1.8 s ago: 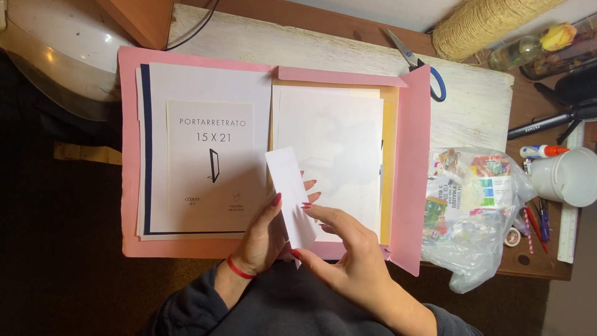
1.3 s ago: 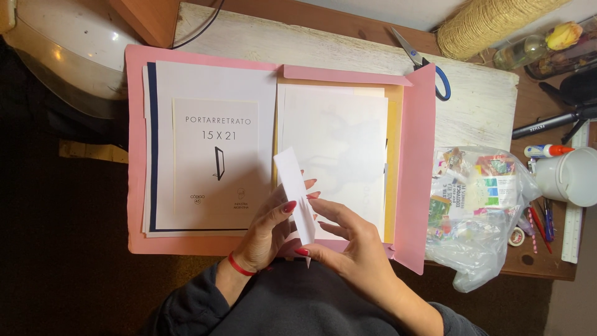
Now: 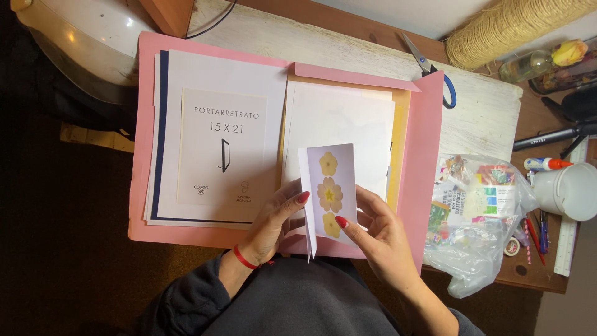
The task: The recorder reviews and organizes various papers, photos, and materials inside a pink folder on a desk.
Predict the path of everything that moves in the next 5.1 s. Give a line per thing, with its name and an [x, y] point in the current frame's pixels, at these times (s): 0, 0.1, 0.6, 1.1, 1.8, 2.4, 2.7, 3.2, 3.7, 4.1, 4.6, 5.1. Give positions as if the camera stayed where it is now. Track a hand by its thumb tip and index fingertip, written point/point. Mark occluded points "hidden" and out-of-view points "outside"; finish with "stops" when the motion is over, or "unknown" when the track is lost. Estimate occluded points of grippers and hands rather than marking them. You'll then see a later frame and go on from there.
white card with three pressed yellow flowers: [330, 193] [330, 193] [327, 193] [329, 192] [330, 197] [338, 185] [339, 186] [335, 189] [332, 189] [336, 187] [338, 189] [347, 189]
small Portarretrato 10x15 paper insert: [307, 201] [308, 200] [307, 192] [314, 194] [314, 200] [311, 202] [315, 203] [311, 204] [309, 203] [301, 201] [286, 194] [261, 172]
left hand: [304, 194]/[316, 179] [307, 196]/[314, 179] [315, 195]/[309, 173] [315, 202]/[312, 174] [324, 207]/[321, 179] [307, 209]/[312, 175] [314, 211]/[313, 175] [312, 213]/[310, 177] [310, 211]/[308, 176] [294, 204]/[310, 179] [268, 189]/[285, 179] [258, 170]/[254, 169]
right hand: [342, 224]/[346, 187] [340, 226]/[350, 183] [321, 241]/[346, 179] [333, 240]/[349, 183] [351, 235]/[357, 188] [376, 214]/[375, 183] [371, 209]/[371, 185] [365, 212]/[365, 189] [361, 212]/[361, 189] [364, 212]/[364, 188] [364, 212]/[366, 191] [372, 213]/[374, 192]

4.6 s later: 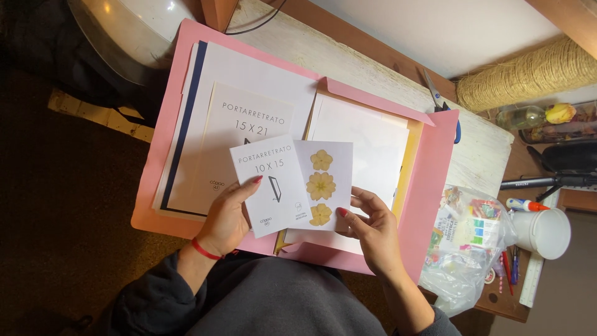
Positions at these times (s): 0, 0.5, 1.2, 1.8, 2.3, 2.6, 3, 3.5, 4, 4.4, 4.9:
white card with three pressed yellow flowers: [322, 186] [330, 187] [316, 198] [325, 224] [323, 235] [327, 235] [322, 241] [318, 240] [317, 237] [315, 237] [312, 239]
small Portarretrato 10x15 paper insert: [271, 185] [246, 160] [272, 148] stops
left hand: [253, 178]/[271, 170] [243, 158]/[238, 156] [282, 187]/[276, 159] [319, 205]/[307, 230] [326, 218]/[310, 238] [322, 222]/[313, 244] [316, 225]/[301, 249] [312, 224]/[300, 247] [310, 224]/[300, 246] [308, 222]/[306, 241] [306, 223]/[306, 240]
right hand: [345, 211]/[348, 191] [352, 212]/[356, 192] [345, 227]/[347, 201] [336, 223]/[363, 190] [326, 231]/[346, 196] [335, 227]/[351, 192] [330, 227]/[352, 184] [330, 219]/[358, 182] [333, 215]/[364, 183] stops

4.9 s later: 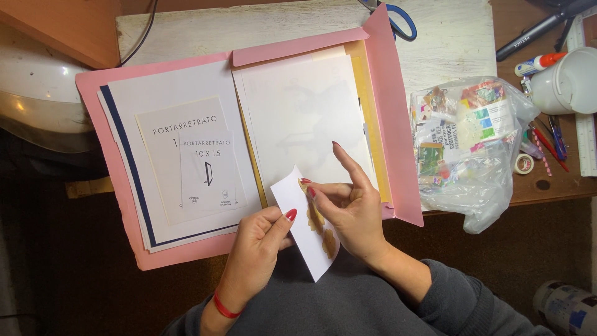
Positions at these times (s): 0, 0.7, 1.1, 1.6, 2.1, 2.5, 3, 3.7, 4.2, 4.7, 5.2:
white card with three pressed yellow flowers: [306, 224] [306, 224] [301, 209] [297, 206] [309, 212] [308, 218] [302, 201] [322, 176] [326, 184] [328, 188] [342, 190]
left hand: [291, 213]/[304, 227] [290, 214]/[301, 230] [281, 211]/[292, 227] [270, 210]/[291, 209] [272, 210]/[290, 220] [272, 208]/[291, 206] [285, 191]/[287, 181] [299, 204]/[301, 193] [304, 208]/[305, 197] stops
right hand: [316, 193]/[337, 145] [316, 193]/[338, 145] [319, 203]/[342, 146] [303, 234]/[319, 186] [332, 189]/[347, 141] [330, 192]/[322, 168] [341, 205]/[332, 187] [354, 193]/[350, 181] [353, 172]/[348, 128] [361, 167]/[358, 146] [388, 168]/[390, 168]

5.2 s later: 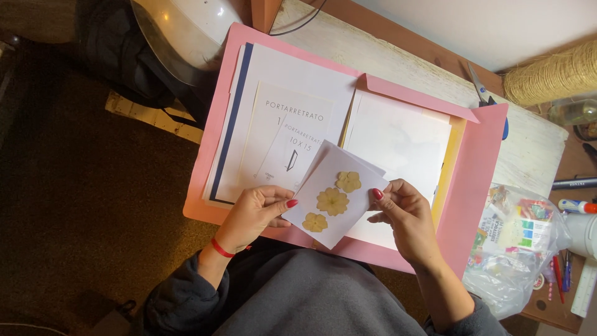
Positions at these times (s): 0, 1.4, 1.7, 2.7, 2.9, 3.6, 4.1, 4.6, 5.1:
white card with three pressed yellow flowers: [333, 200] [318, 198] [313, 197] [320, 216] [337, 209] [328, 189] [309, 170] [270, 174] [290, 181]
small Portarretrato 10x15 paper insert: [292, 157] [292, 157] [292, 157] [292, 157] [292, 157] [292, 157] [292, 157] [324, 178] [359, 162]
small Portarretrato 10x15 paper insert: [322, 157] [285, 193] [289, 189] [301, 175] [299, 182] hidden hidden hidden hidden
left hand: [292, 202]/[298, 197] [282, 197]/[292, 197] [288, 199]/[288, 200] [274, 193]/[278, 186] [276, 196]/[281, 187] [304, 195]/[308, 193] [288, 183]/[292, 178] [255, 182]/[256, 178] [273, 182]/[280, 178]
right hand: [379, 195]/[380, 196] [356, 179]/[355, 177] [345, 174]/[350, 163] [345, 225]/[351, 218] [370, 203]/[373, 199] [348, 195]/[349, 184] [343, 183]/[340, 169] [324, 177]/[350, 144] [387, 157]/[388, 149]

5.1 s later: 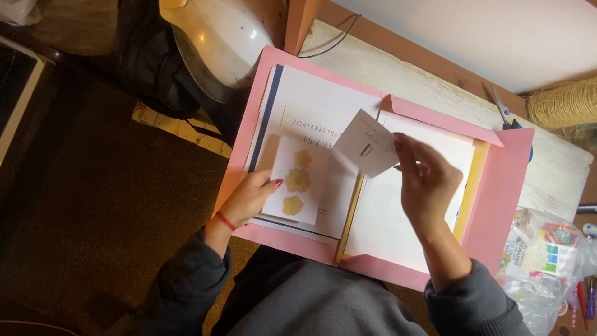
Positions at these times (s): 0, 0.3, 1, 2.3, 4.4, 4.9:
small Portarretrato 10x15 paper insert: [366, 145] [310, 174] [304, 176] [305, 149] hidden hidden
large Enmarcado Diploma-Foto 20x30 sheet: [396, 196] [396, 196] [396, 196] [396, 196] [324, 157] [352, 141]
left hand: [281, 181]/[287, 178] [286, 171]/[293, 175] [281, 177]/[274, 182] [365, 243]/[385, 190] [286, 163]/[276, 151] [396, 208]/[390, 185]
right hand: [391, 151]/[392, 143] [321, 214]/[316, 204] [335, 221]/[337, 208] [408, 250]/[416, 236] unknown

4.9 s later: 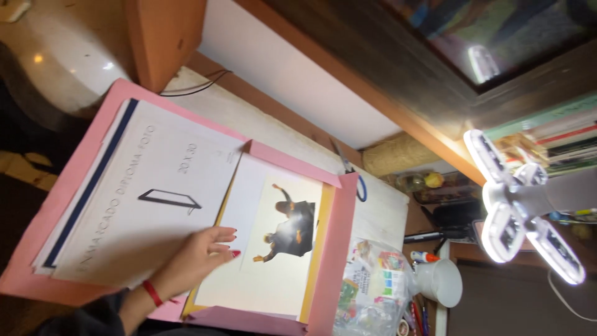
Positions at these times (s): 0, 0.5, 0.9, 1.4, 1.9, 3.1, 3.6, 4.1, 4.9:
photo of two people in black: [284, 227] [284, 227] [296, 223] [290, 225] [288, 226] [151, 184] [139, 165] [280, 204] [363, 220]
left hand: [233, 251]/[233, 229] [248, 252]/[242, 227] [257, 258]/[247, 236] [258, 258]/[252, 242] [263, 263]/[257, 247] [85, 241]/[105, 221] [74, 221]/[93, 203] [232, 239]/[242, 221] [199, 243]/[208, 236]

